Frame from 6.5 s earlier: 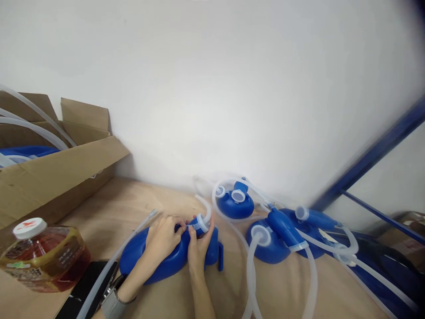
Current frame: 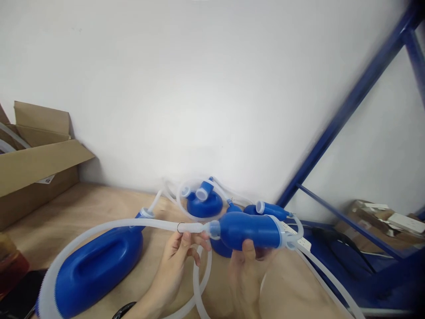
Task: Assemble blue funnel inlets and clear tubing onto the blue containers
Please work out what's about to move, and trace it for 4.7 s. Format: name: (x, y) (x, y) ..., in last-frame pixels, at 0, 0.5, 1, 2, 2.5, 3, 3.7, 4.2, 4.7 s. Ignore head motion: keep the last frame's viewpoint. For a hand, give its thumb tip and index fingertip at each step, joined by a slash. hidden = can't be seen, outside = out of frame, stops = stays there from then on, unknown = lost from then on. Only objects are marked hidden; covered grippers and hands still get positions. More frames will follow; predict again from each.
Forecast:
blue plastic container with handle: (96, 266) (96, 266) (96, 266) (96, 266) (96, 266) (96, 266) (96, 266) (96, 266) (86, 256)
blue funnel inlet: hidden (265, 234) (270, 235) (249, 236) (242, 240) (244, 240) (241, 245) (245, 243) (215, 235)
clear corrugated tube: (100, 229) (124, 236) (128, 239) (124, 250) (123, 254) (121, 254) (107, 279) (104, 295) (104, 295)
metal wire hose clip: (179, 229) (193, 226) (200, 233) (196, 238) (208, 243) (206, 240) (202, 259) (206, 257) (192, 250)
left hand: (192, 227)/(200, 237) (200, 228)/(207, 236) (207, 238)/(209, 244) (204, 240)/(213, 252) (212, 245)/(209, 269) (210, 242)/(210, 264) (203, 257)/(205, 253) (204, 256)/(201, 268) (149, 254)/(156, 229)

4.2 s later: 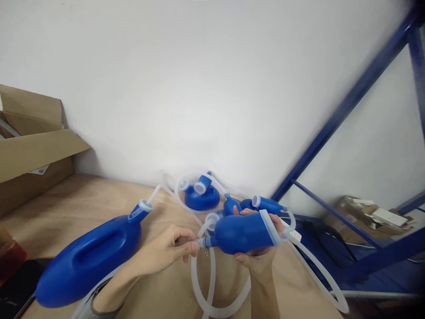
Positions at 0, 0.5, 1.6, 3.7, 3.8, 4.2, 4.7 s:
blue plastic container with handle: (90, 257) (86, 245) (107, 254) (60, 197) (56, 200) stops
blue funnel inlet: (245, 233) (217, 224) (126, 180) stops
clear corrugated tube: (106, 280) (100, 283) outside stops
blue plastic container with handle: (202, 199) (202, 199) (202, 199) (202, 199) (202, 199) (201, 200) (181, 216)
blue funnel inlet: (203, 183) (203, 183) (203, 183) (203, 183) (203, 183) (203, 183) (178, 197)
translucent white lid: (200, 188) (200, 188) (200, 188) (200, 188) (200, 188) (200, 188) (171, 208)
metal wire hose clip: (205, 246) (191, 239) hidden hidden hidden hidden hidden
left hand: (203, 245)/(200, 256) (149, 243)/(156, 221) (132, 228)/(136, 211) (114, 164)/(112, 163) (135, 169)/(135, 166) (193, 193)/(193, 185) (164, 207)/(163, 201)
right hand: (233, 254)/(266, 215) (210, 231)/(228, 202) (145, 207)/(148, 197) unknown

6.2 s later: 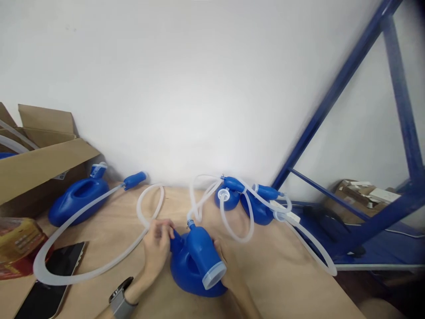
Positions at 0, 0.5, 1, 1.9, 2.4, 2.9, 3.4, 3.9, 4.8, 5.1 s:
clear corrugated tube: (41, 269) (52, 268) (53, 260) stops
blue plastic container with handle: (193, 269) (210, 260) (210, 259) (196, 269) stops
blue funnel inlet: (205, 254) (191, 273) (191, 276) (169, 284) (134, 225) (174, 205) (178, 199) (182, 202) (201, 221) (201, 218)
clear corrugated tube: (201, 198) (201, 198) (201, 198) (201, 198) (209, 208) (215, 197) (214, 195) (215, 194) (224, 195) (224, 195)
translucent white lid: (214, 276) (192, 303) (192, 307) (156, 318) (98, 226) (150, 197) (157, 192) (161, 193) (183, 219) (184, 214)
white plastic ring: hidden (172, 235) (176, 236) (164, 233) (162, 241) (160, 249) stops
left hand: (166, 218)/(171, 223) (172, 217)/(172, 221) (183, 240)/(165, 252) (172, 236)/(168, 242) unknown
right hand: (217, 239)/(205, 239) (216, 227)/(209, 238) (211, 230)/(212, 246) (184, 273)/(172, 242) (142, 250)/(156, 202) (197, 219)/(197, 200) (202, 205)/(202, 195) (209, 215)/(203, 202) (194, 243)/(201, 208) (193, 227)/(203, 210)

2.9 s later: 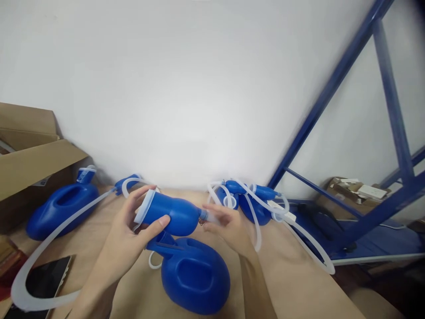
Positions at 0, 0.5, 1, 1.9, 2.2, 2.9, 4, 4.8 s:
blue funnel inlet: (171, 214) (174, 208) (178, 211) (200, 230) (200, 226) (204, 212) (199, 228) (196, 252)
clear corrugated tube: (214, 202) (214, 198) (214, 198) (223, 198) (223, 198) (224, 197) (230, 205) (230, 216)
translucent white lid: (143, 207) (154, 198) (159, 199) (183, 225) (183, 220) (162, 208) (169, 198) (169, 198)
left hand: (170, 210)/(156, 188) (174, 202)/(159, 186) (179, 211)/(160, 190) (195, 235)/(189, 216) (196, 225)/(182, 211) (167, 207)/(168, 194) (185, 223)/(180, 233) (153, 251)/(156, 247)
right hand: (197, 228)/(196, 206) (200, 211)/(200, 201) (209, 223)/(202, 207) (193, 253)/(199, 214) (192, 235)/(201, 215) (200, 216)/(208, 208) (190, 240)/(196, 218) (189, 277)/(199, 229)

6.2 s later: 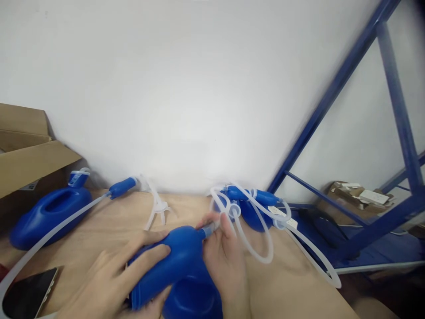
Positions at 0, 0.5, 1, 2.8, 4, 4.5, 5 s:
blue plastic container with handle: (193, 297) (193, 297) (193, 297) (193, 297) (194, 297) (206, 284) (207, 277)
blue funnel inlet: (169, 261) hidden hidden (108, 245) stops
clear corrugated tube: (221, 208) (226, 214) hidden hidden (211, 226) stops
white plastic ring: (146, 276) (146, 276) (146, 276) (140, 256) (164, 250) (170, 255) (172, 241)
right hand: (222, 210)/(211, 221) (222, 211)/(218, 240) unknown

